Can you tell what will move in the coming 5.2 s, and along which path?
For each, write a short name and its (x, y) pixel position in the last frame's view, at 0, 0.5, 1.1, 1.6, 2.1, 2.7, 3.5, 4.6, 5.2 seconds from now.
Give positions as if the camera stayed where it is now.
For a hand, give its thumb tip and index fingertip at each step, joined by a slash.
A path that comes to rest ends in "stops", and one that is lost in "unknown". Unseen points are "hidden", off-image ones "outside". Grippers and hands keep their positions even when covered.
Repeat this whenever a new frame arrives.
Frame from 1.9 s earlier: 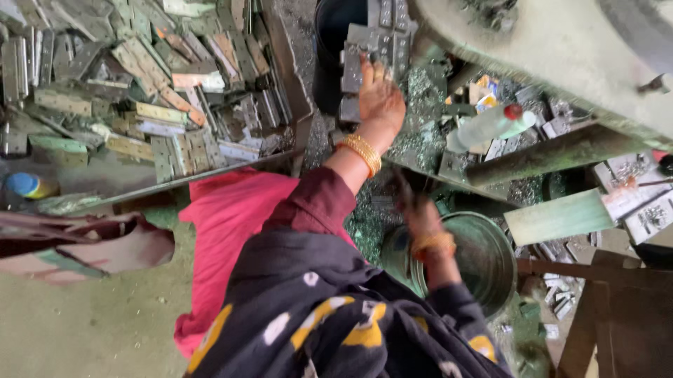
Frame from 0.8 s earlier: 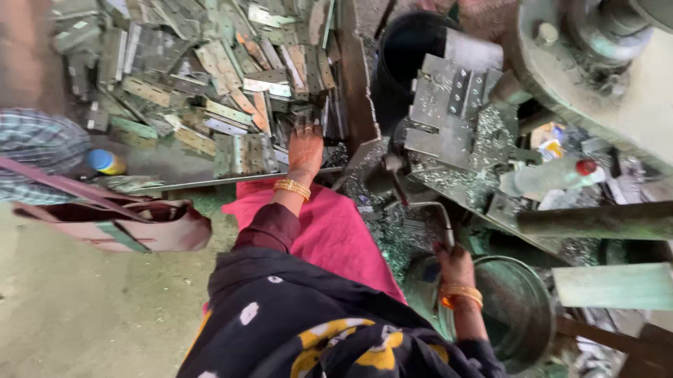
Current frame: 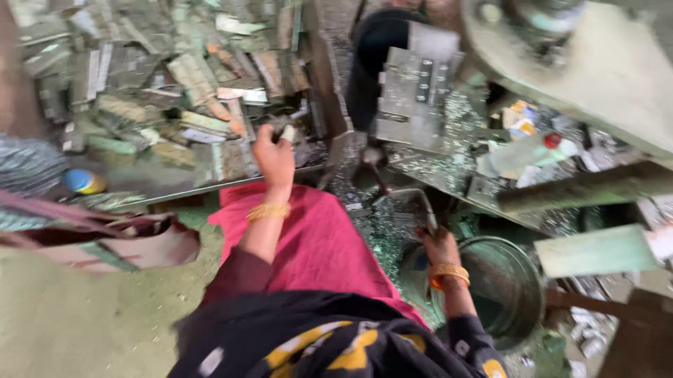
steel hinge: (432, 81) (432, 81) (434, 57) (439, 56) (444, 26) (438, 30) stops
steel hinge: (282, 128) (423, 116) (425, 99) (429, 94) (432, 66) (432, 139) (426, 106) (426, 72) (438, 69)
left hand: (286, 135)/(284, 127) (420, 151)/(413, 139) (427, 131)/(417, 121) (428, 120)/(421, 108) (418, 109)/(424, 84) (424, 150)/(433, 142) (430, 138)/(415, 132) (423, 118)/(415, 114) (307, 142)/(296, 131)
right hand: (420, 231)/(428, 232) (424, 223)/(435, 219) (427, 218)/(434, 219) (435, 219)/(431, 217) (435, 224)/(438, 224) (426, 213)/(435, 211) (422, 222)/(433, 222) (424, 225)/(436, 226) (428, 230)/(431, 229)

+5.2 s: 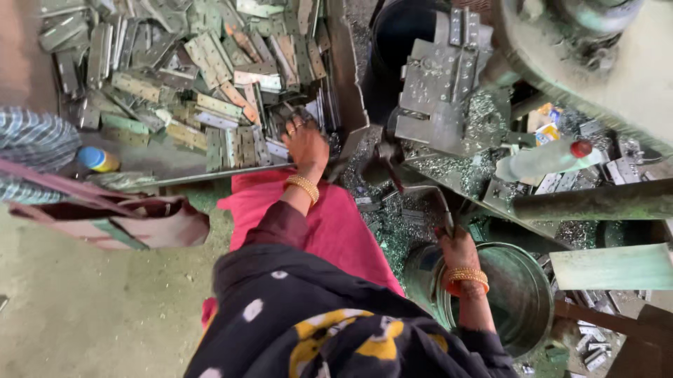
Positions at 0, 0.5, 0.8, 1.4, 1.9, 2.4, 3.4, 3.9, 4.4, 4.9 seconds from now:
bent metal lever handle: (441, 196) (446, 196) (440, 203) (455, 199) (444, 207) (454, 202) (451, 206) (455, 205) (440, 205) (448, 198)
steel hinge: (456, 77) (456, 77) (456, 77) (456, 71) (460, 65) (465, 51) hidden hidden hidden hidden
steel hinge: (300, 116) (300, 103) (403, 99) (462, 118) (461, 110) (461, 95) (468, 151) (457, 134) (451, 115) (461, 101)
left hand: (321, 138)/(311, 126) (306, 121)/(310, 111) (380, 135)/(388, 128) (445, 150)/(433, 144) (441, 139)/(441, 121) (440, 124)/(436, 119) (439, 154)/(456, 144) (431, 162)/(423, 153) (446, 151)/(440, 144) (444, 143)/(437, 142)
right hand: (436, 236)/(439, 234) (439, 233)/(442, 234) (433, 229)/(443, 231) (448, 216)/(462, 216) (440, 222)/(449, 227) (439, 229)/(442, 228) (443, 219)/(450, 221) (445, 218)/(459, 217) (439, 226)/(446, 226) (442, 231)/(450, 227)

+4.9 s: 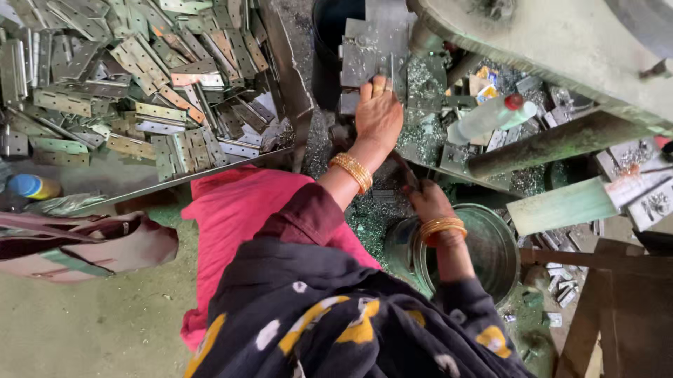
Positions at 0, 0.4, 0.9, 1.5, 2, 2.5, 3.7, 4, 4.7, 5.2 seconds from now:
bent metal lever handle: (406, 171) (404, 181) (395, 194) (401, 180) (418, 142) (418, 142) (414, 174) (403, 179) (410, 187) (404, 178)
steel hinge: (390, 71) (387, 61) (379, 64) (391, 42) (391, 42) (391, 42) (396, 40) (394, 27) (403, 7) (389, 9)
steel hinge: hidden hidden hidden (261, 105) (271, 127) (330, 157) (393, 84) (390, 71) (399, 50) (412, 96)
left hand: (389, 117)/(383, 117) (384, 112)/(379, 112) (392, 101)/(385, 97) (282, 117)/(268, 112) (277, 131)/(268, 121) (321, 154)/(323, 153) (394, 114)/(389, 103) (389, 106)/(381, 101) (399, 85)/(395, 77) (402, 111)/(411, 101)
right hand: (407, 204)/(414, 199) (403, 206)/(411, 203) (402, 208)/(409, 206) (406, 210)/(413, 207) (349, 168)/(364, 135) (350, 164)/(341, 150) (414, 200)/(414, 199) (409, 202)/(407, 199) (402, 202)/(410, 201) (402, 192)/(413, 191)

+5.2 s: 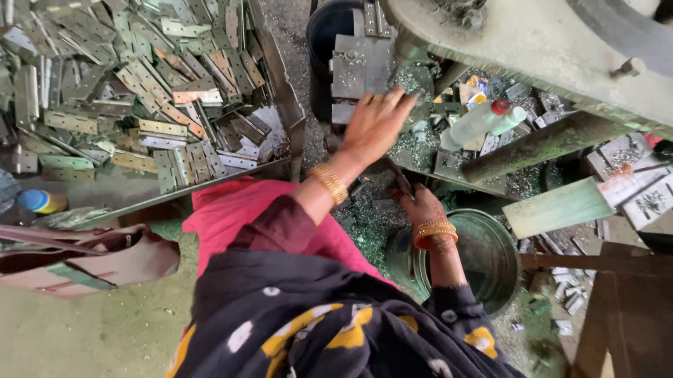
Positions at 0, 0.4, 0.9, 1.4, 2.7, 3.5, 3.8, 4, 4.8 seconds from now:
steel hinge: (405, 97) (382, 106) (381, 85) (391, 78) (388, 51) (388, 51) (388, 50) (391, 43) (383, 32)
steel hinge: hidden hidden hidden hidden (201, 106) (382, 96) (385, 93) (388, 86) (380, 76)
left hand: (397, 112)/(405, 102) (381, 132)/(373, 118) (385, 122)/(379, 121) (388, 112)/(385, 112) (222, 127)/(197, 117) (385, 123)/(382, 111) (389, 125)/(383, 124) (386, 120)/(381, 122) (387, 110)/(383, 104)
right hand: (400, 193)/(411, 192) (404, 197)/(414, 196) (400, 202)/(408, 203) (399, 204)/(410, 206) (406, 209)/(412, 209) (398, 202)/(409, 199) (403, 186)/(419, 186) (404, 191)/(412, 195) (404, 197)/(414, 198)

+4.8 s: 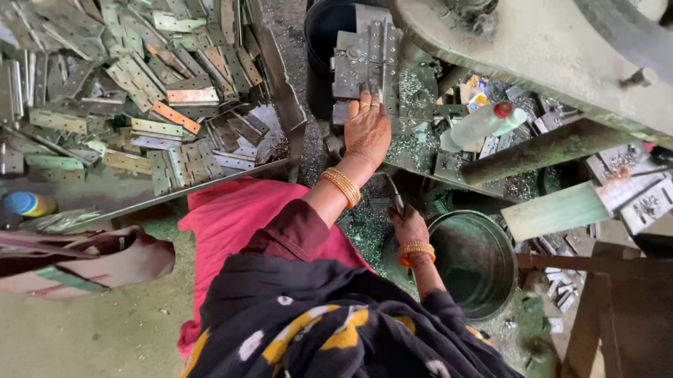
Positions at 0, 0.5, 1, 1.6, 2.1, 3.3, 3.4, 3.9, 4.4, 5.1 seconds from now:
bent metal lever handle: (395, 194) (402, 189) (402, 188) (404, 186) (407, 182) (405, 197) (407, 187) (407, 189) (397, 183) (407, 182)
steel hinge: (380, 84) (383, 77) (383, 108) (386, 112) (389, 102) (395, 90) (392, 80) (393, 60) (393, 66) (393, 66)
left hand: (387, 119)/(383, 112) (385, 104)/(382, 96) (389, 136)/(378, 108) (383, 141)/(377, 129) (387, 133)/(382, 122) (391, 120)/(386, 116) (389, 115)/(384, 117) (390, 110)/(383, 104) (281, 132)/(273, 115) (186, 125)/(183, 123)
right hand: (403, 204)/(412, 206) (397, 209)/(404, 206) (407, 205)/(413, 204) (404, 200)/(414, 195) (407, 201)/(417, 198) (403, 212)/(406, 211) (402, 215)/(404, 213) (408, 211)/(410, 210) (403, 213)/(414, 218) (405, 215)/(414, 221)

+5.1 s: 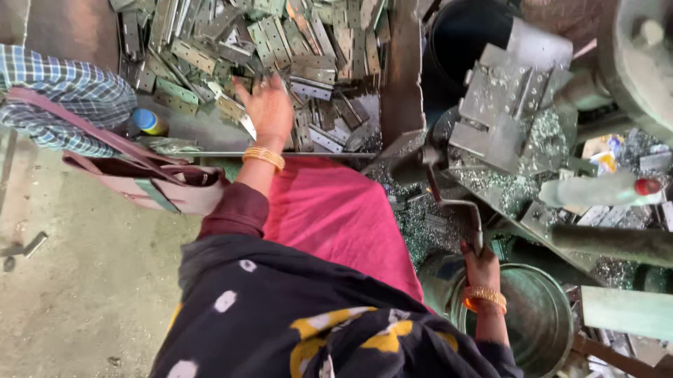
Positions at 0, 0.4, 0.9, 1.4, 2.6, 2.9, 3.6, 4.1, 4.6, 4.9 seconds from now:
bent metal lever handle: (475, 214) (468, 219) (481, 228) (481, 212) (475, 226) (466, 231) (486, 224) (492, 219) (480, 210) (478, 224)
steel hinge: (529, 92) (529, 92) (529, 92) (540, 67) (557, 59) (549, 56) stops
steel hinge: (268, 82) (367, 95) (501, 142) (512, 108) (522, 98) (517, 90) (529, 130) (504, 126) (512, 110) (509, 117)
left hand: (279, 96)/(277, 92) (345, 114)/(351, 102) (494, 172)/(491, 158) (493, 153)/(485, 151) (500, 132)/(501, 124) (502, 126)/(500, 116) (502, 153)/(504, 148) (499, 156)/(488, 152) (496, 154)/(488, 150) (495, 149)/(488, 149)
right hand: (463, 247)/(469, 256) (461, 244)/(468, 246) (470, 244)/(485, 247) (475, 234)/(485, 238) (468, 244)/(473, 248) (469, 245)/(479, 248) (482, 244)/(493, 228) (485, 235)/(498, 223) (473, 242)/(480, 241) (468, 247)/(471, 246)

